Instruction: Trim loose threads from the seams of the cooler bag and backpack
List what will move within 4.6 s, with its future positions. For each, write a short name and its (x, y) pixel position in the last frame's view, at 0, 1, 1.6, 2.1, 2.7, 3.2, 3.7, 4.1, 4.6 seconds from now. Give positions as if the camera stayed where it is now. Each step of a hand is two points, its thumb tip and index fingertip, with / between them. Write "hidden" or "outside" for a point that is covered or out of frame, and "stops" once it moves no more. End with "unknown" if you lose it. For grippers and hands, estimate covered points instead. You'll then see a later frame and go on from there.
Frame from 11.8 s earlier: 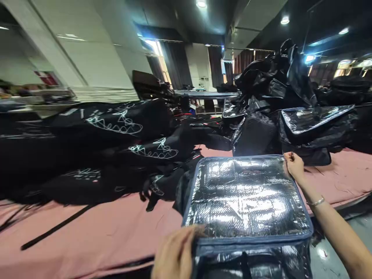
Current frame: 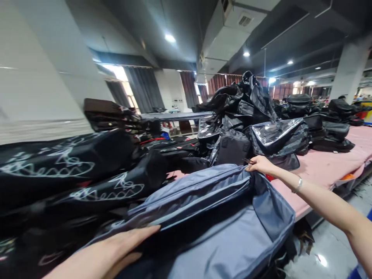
black cooler bag with foil and blue-grey lining: (212, 229) (195, 228) (208, 244) (197, 229) (203, 221) (204, 222) (195, 224) (191, 228) (189, 229)
thread snips with red ribbon: (251, 162) (248, 156) (252, 162) (237, 173) (219, 186) (218, 186) (216, 187) (205, 196) (195, 202)
right hand: (248, 170)/(249, 171) (244, 157)/(250, 162) (246, 163)/(251, 166) (225, 179)/(227, 182) (205, 185)/(205, 198) (205, 187)/(208, 199) (204, 192)/(207, 202) (198, 203)/(201, 198) (192, 208)/(198, 207)

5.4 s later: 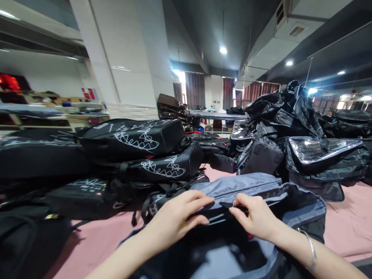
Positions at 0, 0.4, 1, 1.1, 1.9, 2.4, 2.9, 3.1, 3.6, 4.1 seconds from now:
black cooler bag with foil and blue-grey lining: (232, 234) (232, 235) (230, 241) (230, 241) (217, 246) (229, 246) (229, 237) (229, 235) (231, 234) (239, 228)
thread snips with red ribbon: (235, 206) (235, 205) (225, 206) (225, 207) hidden hidden (243, 219) (245, 218) (256, 187) (256, 187)
left hand: (205, 212)/(213, 202) (202, 197)/(196, 206) (200, 197)/(195, 206) (201, 197)/(196, 206) (200, 208)/(194, 214) (187, 205)/(190, 228) (225, 199)/(225, 203) (231, 198)/(229, 201) stops
right hand: (232, 210)/(236, 212) (231, 209)/(235, 211) (217, 209)/(223, 212) (216, 210)/(222, 212) (208, 217)/(218, 220) (241, 204)/(238, 197) (247, 209)/(236, 204) (248, 209)/(237, 204) (253, 191)/(250, 183) (247, 191)/(245, 191)

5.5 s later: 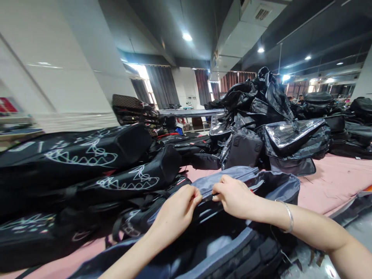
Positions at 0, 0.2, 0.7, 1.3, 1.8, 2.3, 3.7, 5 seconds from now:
black cooler bag with foil and blue-grey lining: (212, 231) (209, 232) (203, 242) (201, 243) (203, 238) (206, 231) (206, 227) (208, 222)
thread snips with red ribbon: (216, 195) (218, 190) (213, 193) (201, 198) (217, 182) (223, 172) (229, 173) (245, 160)
left hand: (199, 196)/(197, 203) (190, 189)/(191, 203) (190, 201)/(191, 207) (190, 202)/(191, 208) (188, 192)/(190, 198) (216, 189)/(213, 191) (213, 187)/(212, 194) (222, 178)/(226, 174)
right hand: (215, 197)/(214, 197) (216, 192)/(215, 191) (213, 191)/(211, 193) (207, 193)/(206, 195) (216, 190)/(212, 181) (219, 178)/(220, 179) (230, 171)/(231, 172) (242, 171)/(238, 162)

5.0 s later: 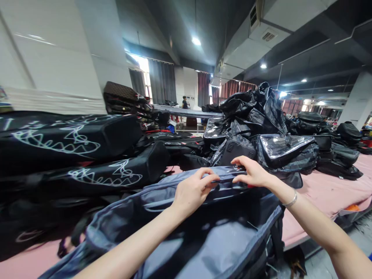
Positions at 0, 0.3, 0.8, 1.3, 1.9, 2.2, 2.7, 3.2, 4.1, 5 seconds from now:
thread snips with red ribbon: (238, 167) (236, 172) (236, 170) (230, 175) (220, 177) (236, 174) (228, 202) (228, 184) (231, 181) (220, 184)
left hand: (213, 183)/(218, 179) (219, 183)/(220, 181) (218, 181)/(220, 184) (217, 181)/(217, 185) (211, 178)/(209, 184) (204, 182)/(203, 183) (196, 209)/(203, 206) (199, 198)/(200, 196) (208, 186)/(206, 192) (207, 185)/(205, 190)
right hand: (234, 178)/(231, 169) (231, 178)/(231, 179) (236, 172)/(236, 170) (232, 176)/(233, 175) (221, 176)/(223, 175) (235, 176)/(234, 173) (227, 209)/(227, 204) (226, 188)/(227, 180) (231, 182)/(231, 180) (222, 182)/(223, 183)

